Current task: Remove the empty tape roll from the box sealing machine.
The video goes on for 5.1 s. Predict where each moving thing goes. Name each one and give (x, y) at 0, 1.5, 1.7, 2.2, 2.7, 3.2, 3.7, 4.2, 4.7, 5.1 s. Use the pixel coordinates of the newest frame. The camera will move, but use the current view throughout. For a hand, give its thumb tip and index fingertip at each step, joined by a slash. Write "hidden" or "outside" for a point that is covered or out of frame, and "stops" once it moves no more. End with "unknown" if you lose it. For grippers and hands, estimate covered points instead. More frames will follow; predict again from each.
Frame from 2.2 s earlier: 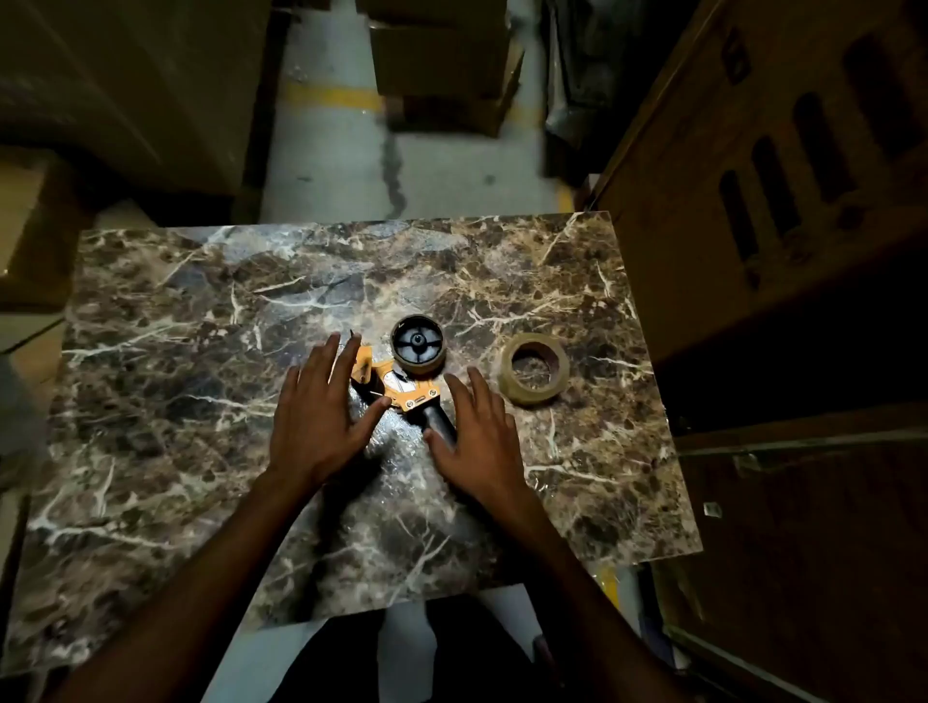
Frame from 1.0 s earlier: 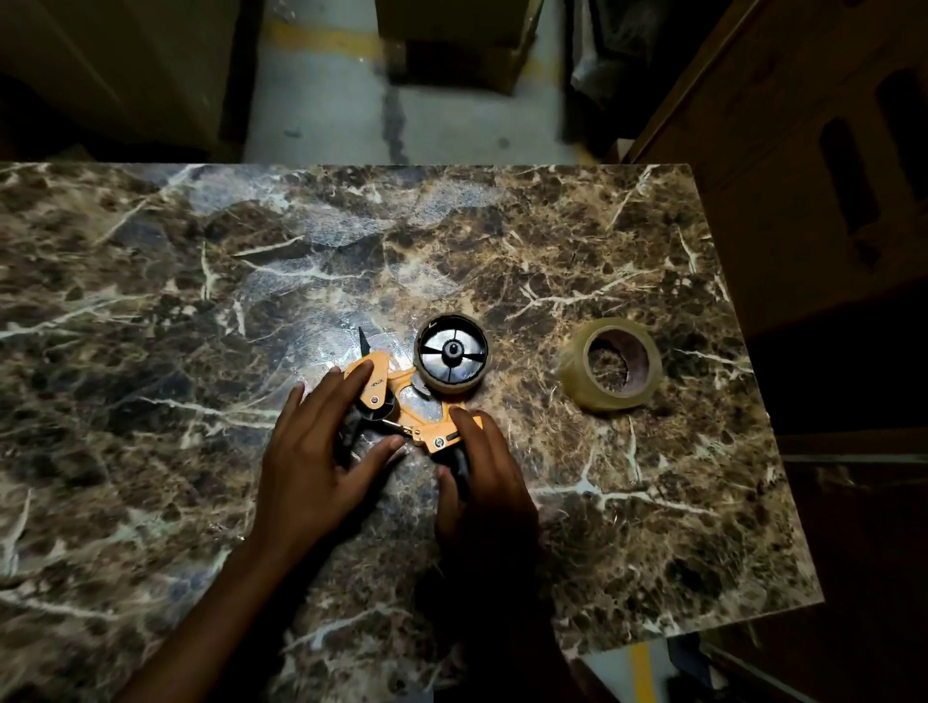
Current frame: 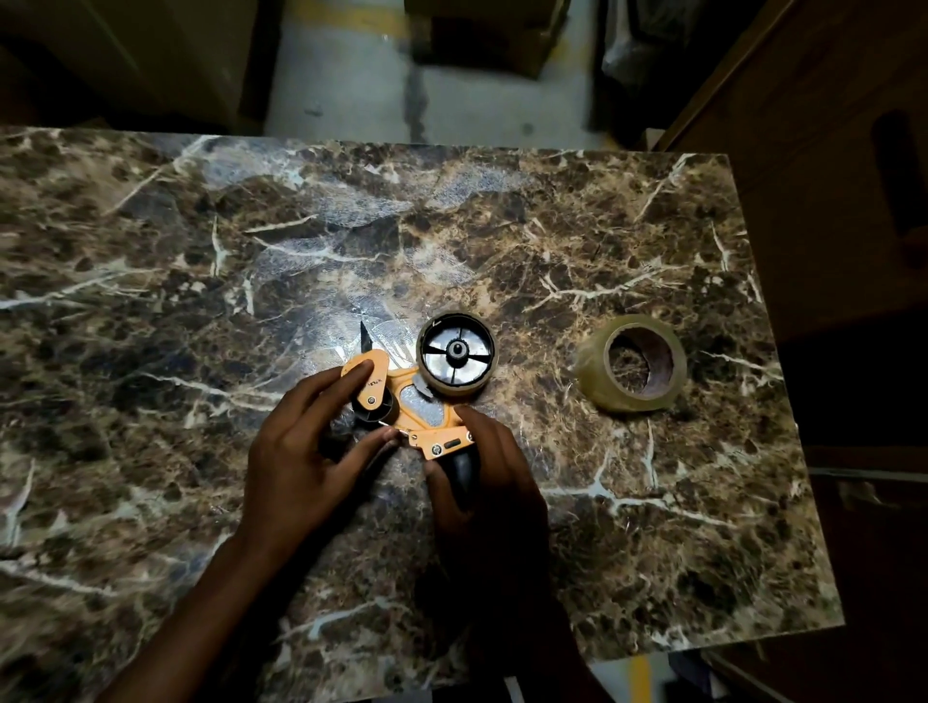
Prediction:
orange and black tape dispenser gun: (420, 410) (434, 414) (431, 410) (427, 411) (419, 414) (420, 419) (415, 425) (403, 429) (401, 435) (396, 426)
empty brown cardboard tape core: (457, 354) (457, 352) (456, 352) (453, 355) (448, 356) (447, 361) (443, 358) (424, 360) (421, 357) (416, 350)
left hand: (389, 430)/(361, 363) (459, 329)/(437, 339) (464, 337)/(426, 360) (455, 343)/(427, 346) (451, 338)/(436, 347) (449, 344)/(431, 356) (447, 347)/(434, 344) (410, 358)/(402, 344) (407, 355)/(398, 339) (378, 326)/(393, 337)
right hand: (435, 453)/(463, 407) (469, 335)/(478, 331) (459, 343)/(465, 352) (461, 345)/(474, 356) (456, 352)/(483, 357) (451, 355)/(480, 357) (449, 357)/(476, 349) (431, 363)/(458, 347) (426, 358)/(444, 334) (452, 362)/(452, 350)

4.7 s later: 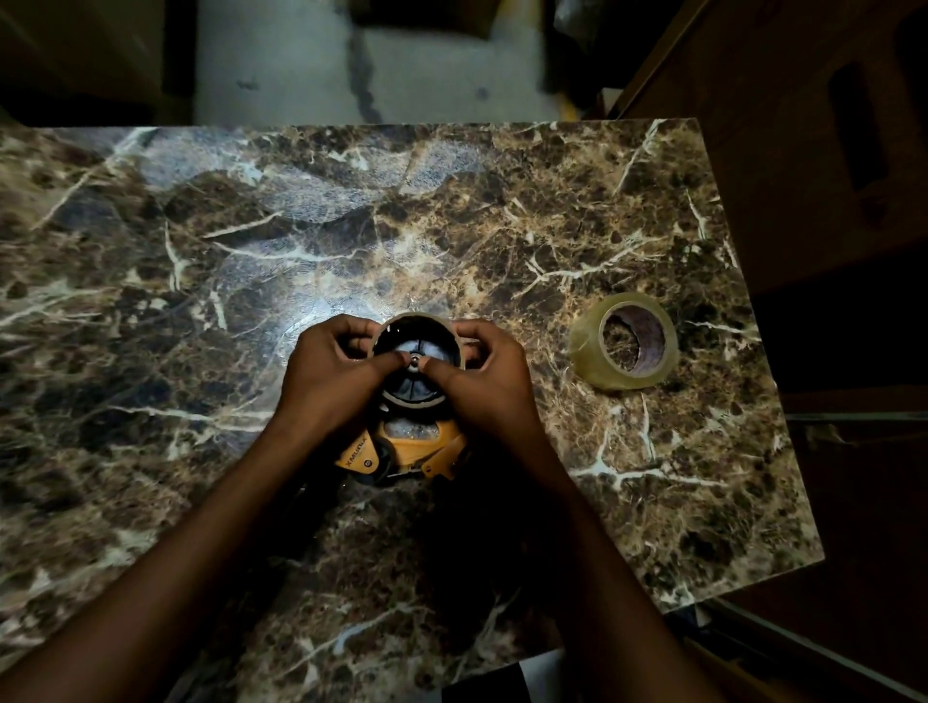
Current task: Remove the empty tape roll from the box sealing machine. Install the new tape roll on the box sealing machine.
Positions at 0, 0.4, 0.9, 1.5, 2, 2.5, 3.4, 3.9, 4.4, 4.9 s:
orange and black tape dispenser gun: (410, 445) (405, 438) (406, 439) (406, 440) (394, 477) (394, 475) (403, 478) (409, 478) (401, 480) (396, 479)
empty brown cardboard tape core: (418, 359) (414, 354) (412, 360) (413, 361) (418, 388) (470, 297) (502, 259) stops
full roll of clear yellowish tape: (624, 342) (624, 342) (624, 342) (624, 342) (624, 342) (624, 342) (624, 342) (624, 342) (614, 341) (527, 372)
left hand: (401, 357)/(389, 340) (371, 332)/(387, 342) (366, 336)/(379, 350) (368, 331)/(389, 347) (364, 376)/(373, 372) (355, 383)/(370, 370) (376, 396)/(375, 367) (379, 397)/(379, 365) (363, 386)/(378, 371) (350, 392)/(364, 381)
right hand: (423, 360)/(440, 334) (450, 361)/(447, 347) (443, 361)/(445, 357) (452, 358)/(452, 353) (459, 390)/(451, 386) (500, 310)/(493, 317) (484, 310)/(511, 304) (641, 358)/(644, 352) (594, 397)/(613, 286) (525, 438)/(515, 300)

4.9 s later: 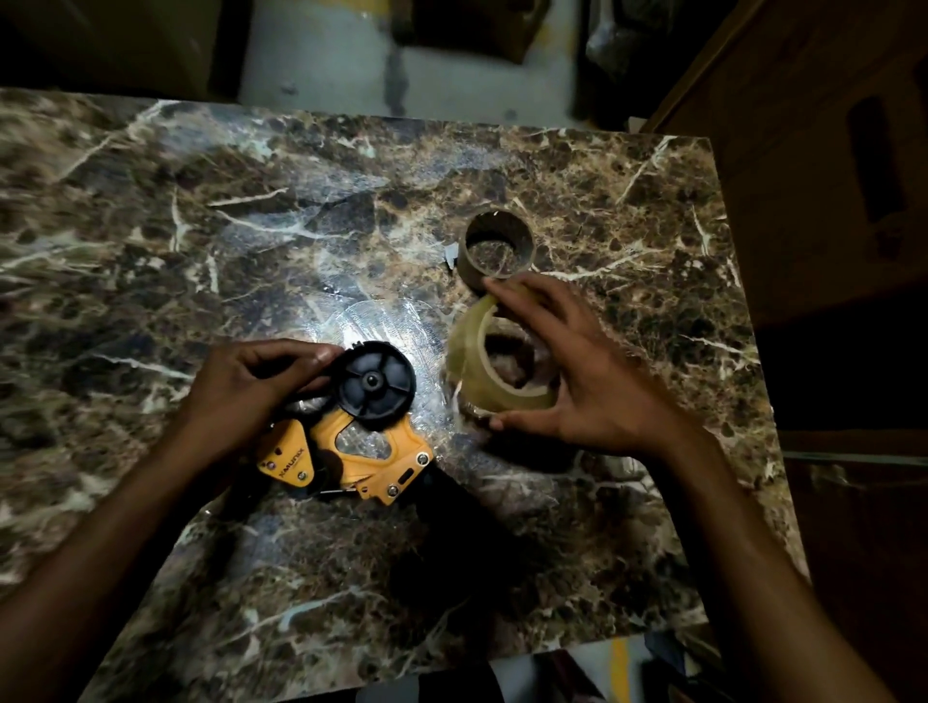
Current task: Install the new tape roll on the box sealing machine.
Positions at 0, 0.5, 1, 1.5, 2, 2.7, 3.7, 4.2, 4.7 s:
orange and black tape dispenser gun: (358, 452) (352, 462) (343, 465) (349, 463) (346, 460) (348, 461) (356, 434) (365, 425) (363, 426)
full roll of clear yellowish tape: (503, 359) (367, 373) (363, 373) (368, 372) (365, 372) (369, 375) (383, 361) (387, 344) (388, 350)
left hand: (322, 359)/(339, 351) (305, 351)/(328, 355) (319, 358)/(323, 339) (316, 364)/(324, 325) (319, 359)/(333, 318) (323, 362)/(341, 312) (352, 332)/(365, 298) (351, 338)/(350, 298) (363, 332)/(355, 290)
right hand: (492, 422)/(494, 283) (374, 447)/(321, 308) (344, 418)/(332, 302) (377, 365)/(361, 303) (383, 346)/(360, 302) (394, 345)/(370, 311) (424, 336)/(404, 301) (425, 305)/(416, 283) (429, 348)/(439, 311)

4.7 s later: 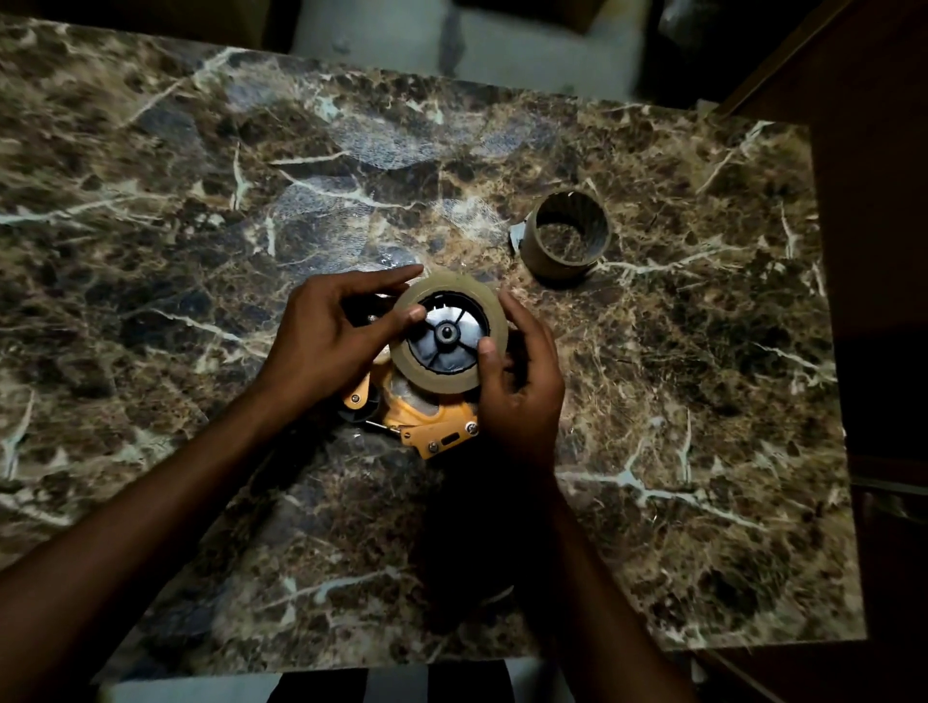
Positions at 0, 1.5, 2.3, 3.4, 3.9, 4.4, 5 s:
orange and black tape dispenser gun: (416, 409) (406, 409) (411, 405) (396, 405) (374, 410) (370, 412) (366, 414)
full roll of clear yellowish tape: (447, 332) (448, 336) (448, 337) (441, 342) (430, 349) stops
left hand: (425, 311)/(418, 265) (369, 430)/(307, 379) (393, 406)/(391, 416) (366, 421)/(365, 420) (321, 425)/(331, 430) (284, 469)/(294, 465) (239, 489)/(250, 489)
right hand: (491, 334)/(504, 295) (435, 395)/(478, 286) (435, 397)/(470, 280) (401, 451)/(464, 286) (383, 457)/(446, 288) (383, 458)/(436, 292) (379, 459)/(438, 293)

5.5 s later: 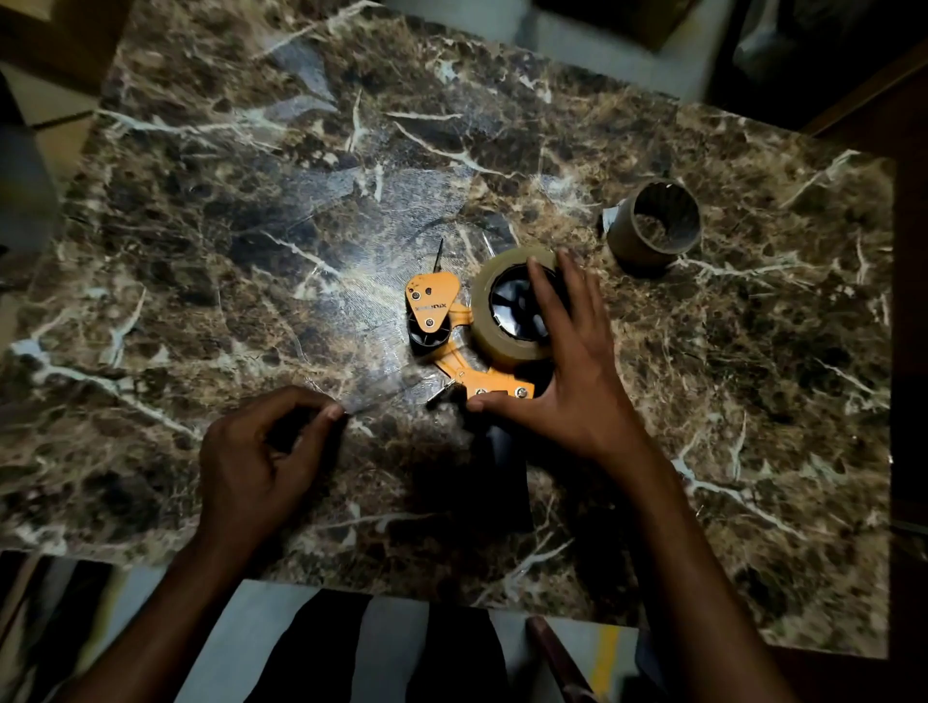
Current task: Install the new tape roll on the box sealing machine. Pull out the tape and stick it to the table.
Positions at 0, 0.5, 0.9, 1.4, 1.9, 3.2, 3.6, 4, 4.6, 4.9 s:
orange and black tape dispenser gun: (463, 355) (446, 354) (447, 352) (446, 353) (447, 352) (467, 353) (467, 353) (468, 352) (493, 310) (504, 305)
full roll of clear yellowish tape: (523, 303) (532, 300) (533, 300) (534, 300) (535, 299) (530, 304) (530, 304) (532, 303) (573, 245) (585, 244)
left hand: (332, 403)/(338, 414) (329, 404)/(337, 412) (329, 405)/(335, 412) (331, 406)/(336, 418) (330, 407)/(336, 414) (383, 364)/(370, 339) (378, 360)/(365, 361) (372, 365)/(370, 369) (383, 304)/(388, 301) (396, 287)/(404, 287)
right hand: (466, 399)/(532, 259) (405, 408)/(420, 268) (404, 405)/(422, 268) (403, 395)/(426, 269) (400, 385)/(423, 269) (469, 423)/(515, 335) (476, 426)/(547, 385) (461, 440)/(458, 420) (492, 404)/(499, 391) (500, 397)/(508, 384)

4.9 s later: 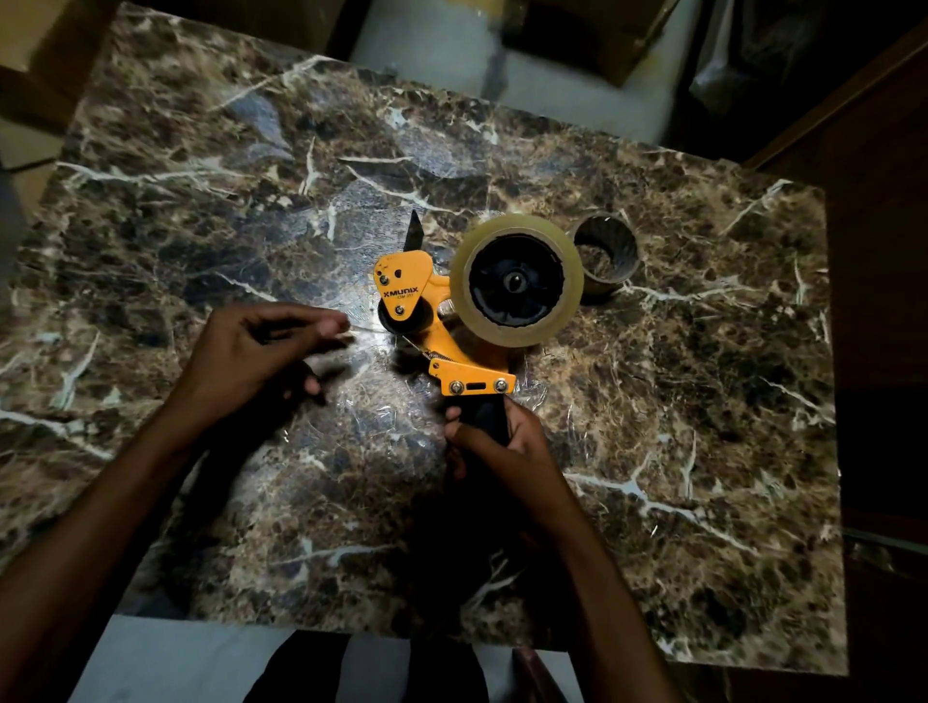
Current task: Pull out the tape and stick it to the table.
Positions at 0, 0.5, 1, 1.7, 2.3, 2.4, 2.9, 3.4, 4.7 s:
orange and black tape dispenser gun: (447, 338) (449, 346) (445, 354) (441, 380) (446, 383) (443, 384) (439, 399) (474, 455) (505, 494)
full roll of clear yellowish tape: (516, 280) (520, 287) (519, 295) (509, 323) (506, 325) (501, 324) (493, 336) (530, 395) (557, 430)
left hand: (335, 326)/(347, 324) (351, 316)/(364, 308) (373, 325)/(382, 320) (369, 344)/(370, 327) (359, 390)/(370, 315) (359, 397)/(372, 316) (360, 394)/(374, 316) (368, 394)/(375, 317) (410, 502)/(442, 391)
right hand: (445, 427)/(449, 415) (439, 434)/(458, 428) (424, 424)/(434, 430) (434, 431)/(451, 466) (442, 439)/(449, 467) (445, 440)/(456, 469) (453, 456)/(468, 488) (497, 515)/(486, 495) (516, 580)/(523, 552)

